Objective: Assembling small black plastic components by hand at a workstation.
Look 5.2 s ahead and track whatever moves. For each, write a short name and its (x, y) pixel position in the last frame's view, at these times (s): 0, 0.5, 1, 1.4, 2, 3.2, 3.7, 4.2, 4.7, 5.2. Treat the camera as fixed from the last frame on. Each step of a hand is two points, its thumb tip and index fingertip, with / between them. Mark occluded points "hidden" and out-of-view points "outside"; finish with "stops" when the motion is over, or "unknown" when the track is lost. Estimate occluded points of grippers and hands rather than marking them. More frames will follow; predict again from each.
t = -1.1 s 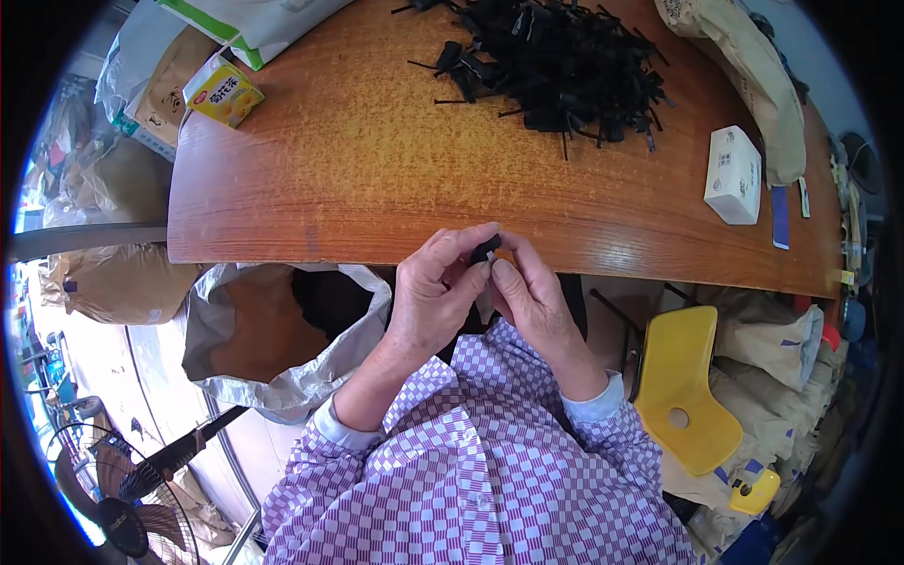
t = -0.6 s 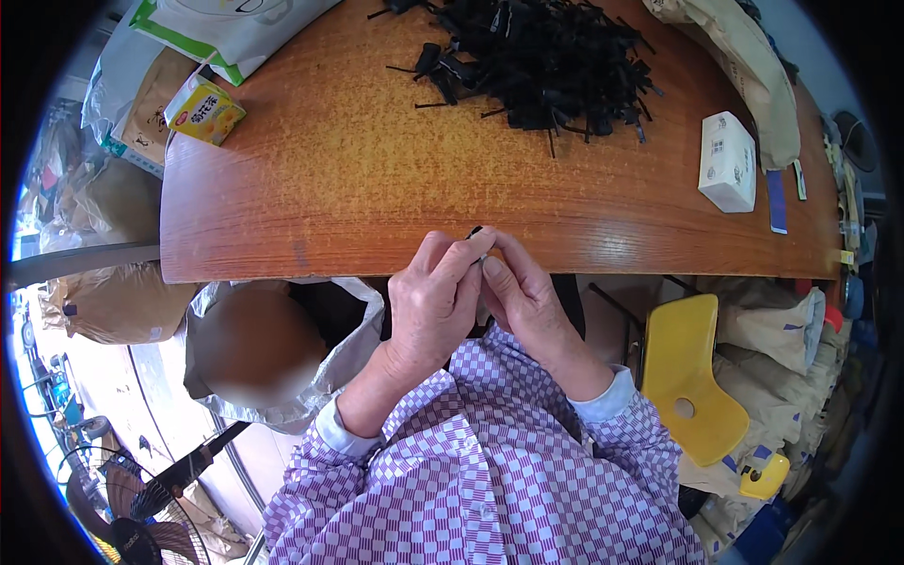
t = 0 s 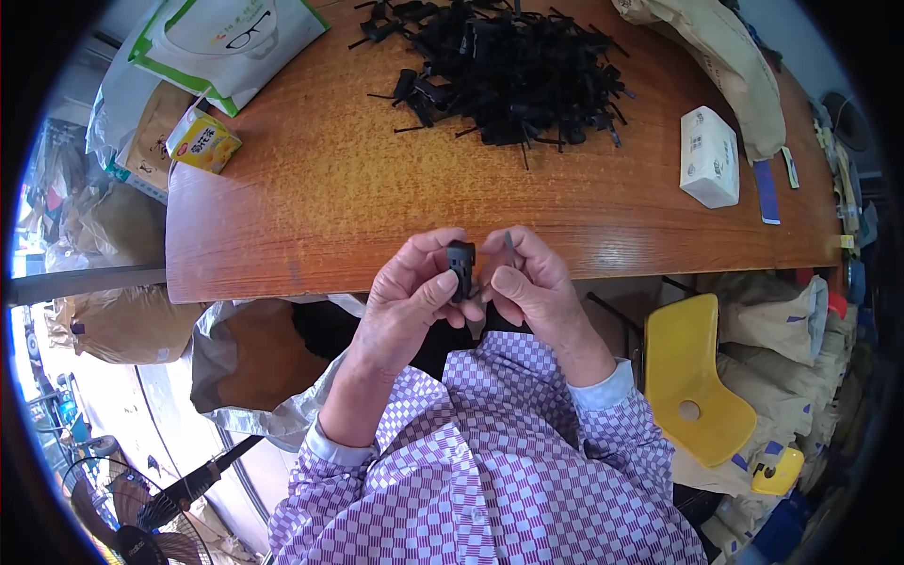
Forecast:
small black plastic part: (460, 268) (477, 278) (491, 268) (487, 255) hidden hidden hidden hidden hidden hidden
small black plastic part: hidden hidden hidden hidden (596, 125) (488, 267) (490, 265) (482, 260) (484, 269) (485, 281)
small metal trimming blade: (508, 249) (501, 266) (506, 274) (500, 255) (607, 135) (501, 275) (499, 267) (494, 267) (520, 249) (511, 262)
left hand: (450, 272)/(456, 231) (474, 302)/(485, 259) (494, 286)/(498, 255) (488, 268)/(494, 243) (503, 255)/(511, 278) (489, 287)/(490, 248) (486, 279)/(490, 242) (481, 273)/(479, 235) (475, 275)/(481, 238) (493, 304)/(497, 255)
right hand: (496, 266)/(489, 254) (481, 285)/(489, 288) (508, 281)/(498, 275) (505, 263)/(495, 253) (599, 143)/(610, 129) (508, 273)/(491, 248) (502, 271)/(490, 245) (501, 267)/(486, 244) (515, 268)/(504, 253) (492, 284)/(497, 283)

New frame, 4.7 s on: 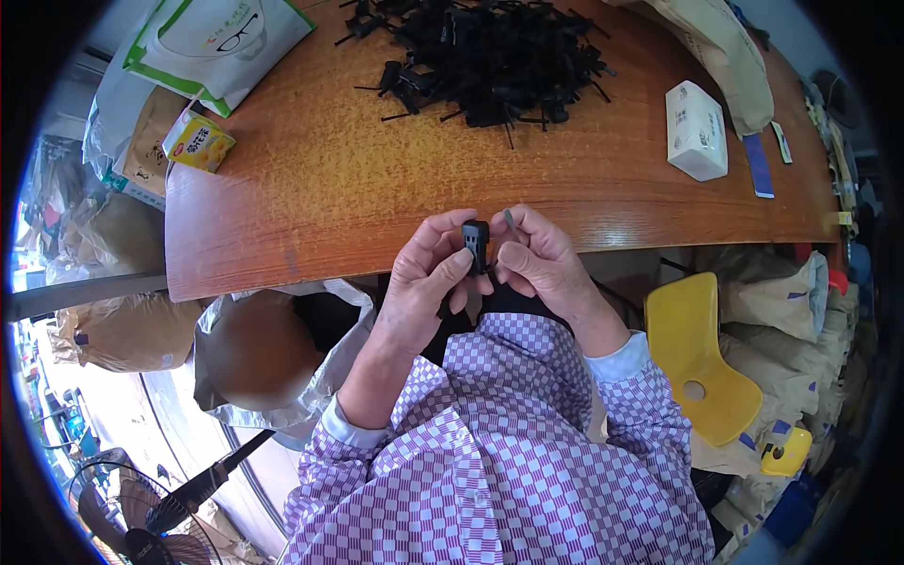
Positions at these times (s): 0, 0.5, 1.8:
small black plastic part: (476, 244) (478, 258) (346, 297)
small metal trimming blade: (510, 223) (503, 238) (387, 265)
left hand: (467, 250)/(472, 216) (487, 281)/(489, 232) (348, 298)/(331, 279)
right hand: (506, 241)/(495, 228) (485, 260)/(490, 259) (404, 263)/(393, 257)

